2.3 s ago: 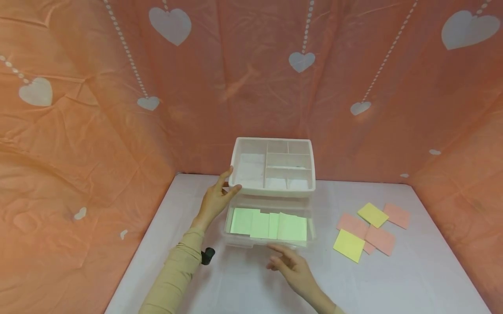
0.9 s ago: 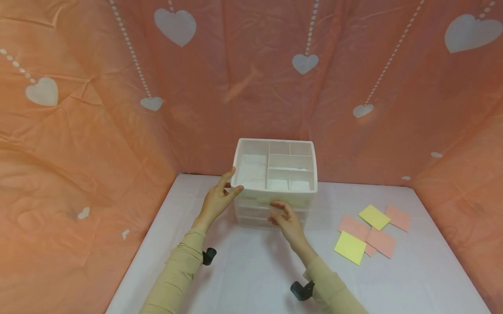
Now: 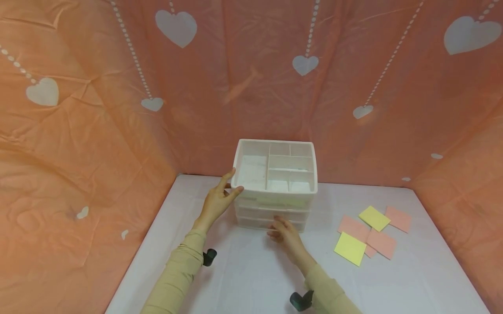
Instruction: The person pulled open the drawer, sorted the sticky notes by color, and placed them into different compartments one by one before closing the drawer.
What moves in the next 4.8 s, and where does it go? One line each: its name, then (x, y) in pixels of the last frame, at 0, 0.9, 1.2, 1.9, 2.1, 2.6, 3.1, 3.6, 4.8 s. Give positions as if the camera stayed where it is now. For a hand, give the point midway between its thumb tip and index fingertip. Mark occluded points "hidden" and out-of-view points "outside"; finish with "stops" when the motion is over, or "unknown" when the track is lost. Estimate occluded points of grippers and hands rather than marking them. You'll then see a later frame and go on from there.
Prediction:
clear plastic drawer: (272, 215) (271, 225) (270, 232) (270, 239) stops
right hand: (271, 220) (269, 235) (271, 245) (271, 260) (268, 266) (281, 256) (335, 222) (358, 235) (360, 246)

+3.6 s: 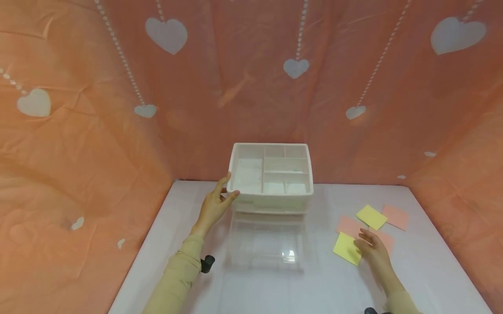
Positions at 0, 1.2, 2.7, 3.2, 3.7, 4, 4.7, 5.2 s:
yellow sticky note pad: (347, 249) (348, 249) (291, 219) (253, 233) (245, 238) stops
right hand: (356, 235) (358, 247) (305, 212) (262, 223) (252, 228) (253, 228) (258, 216) (302, 201)

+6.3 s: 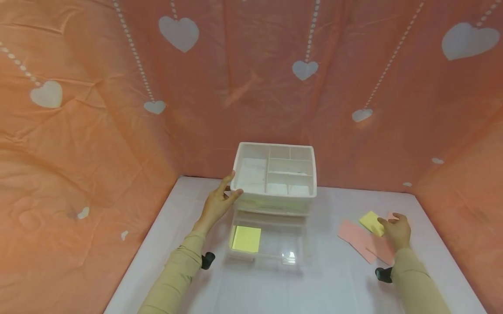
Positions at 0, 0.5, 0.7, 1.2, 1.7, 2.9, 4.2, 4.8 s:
yellow sticky note pad: (373, 223) (375, 222) (375, 222) (375, 216) (381, 213) (352, 203) (287, 233) (286, 239)
right hand: (386, 217) (384, 228) (383, 230) (382, 227) (390, 219) (368, 203) (292, 226) (290, 234)

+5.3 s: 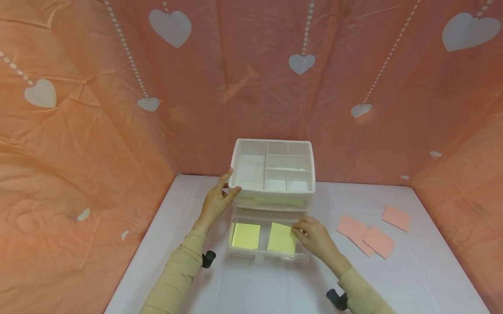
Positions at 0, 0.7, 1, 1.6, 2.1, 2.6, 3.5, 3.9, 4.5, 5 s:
clear plastic drawer: (268, 238) (268, 238) (268, 238) (268, 238) (267, 233) (268, 221) (270, 214) stops
right hand: (289, 231) (277, 241) (271, 260) (263, 266) (262, 259) (265, 234) (264, 221) (266, 230) (273, 228) (273, 238)

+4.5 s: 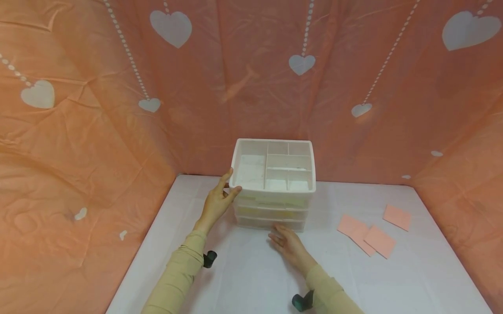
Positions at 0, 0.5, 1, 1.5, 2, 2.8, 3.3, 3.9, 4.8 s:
clear plastic drawer: (270, 224) (269, 232) (268, 241) stops
right hand: (274, 227) (274, 238) (272, 255) (272, 261) (266, 262) (351, 217) (381, 227) (387, 244) (394, 239)

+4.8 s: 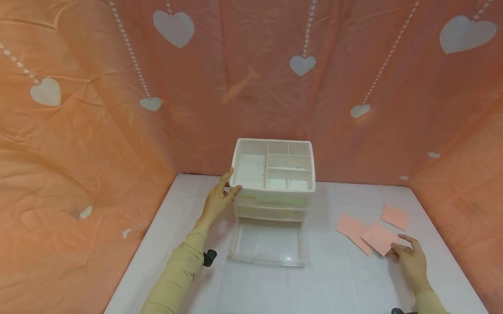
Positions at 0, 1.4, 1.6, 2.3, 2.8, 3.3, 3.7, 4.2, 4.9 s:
pink sticky note pad: (380, 239) (306, 222) (290, 223) (256, 239) (248, 243) stops
right hand: (391, 239) (318, 222) (302, 222) (263, 232) (255, 236) (254, 237) (255, 233) (285, 219) (359, 222)

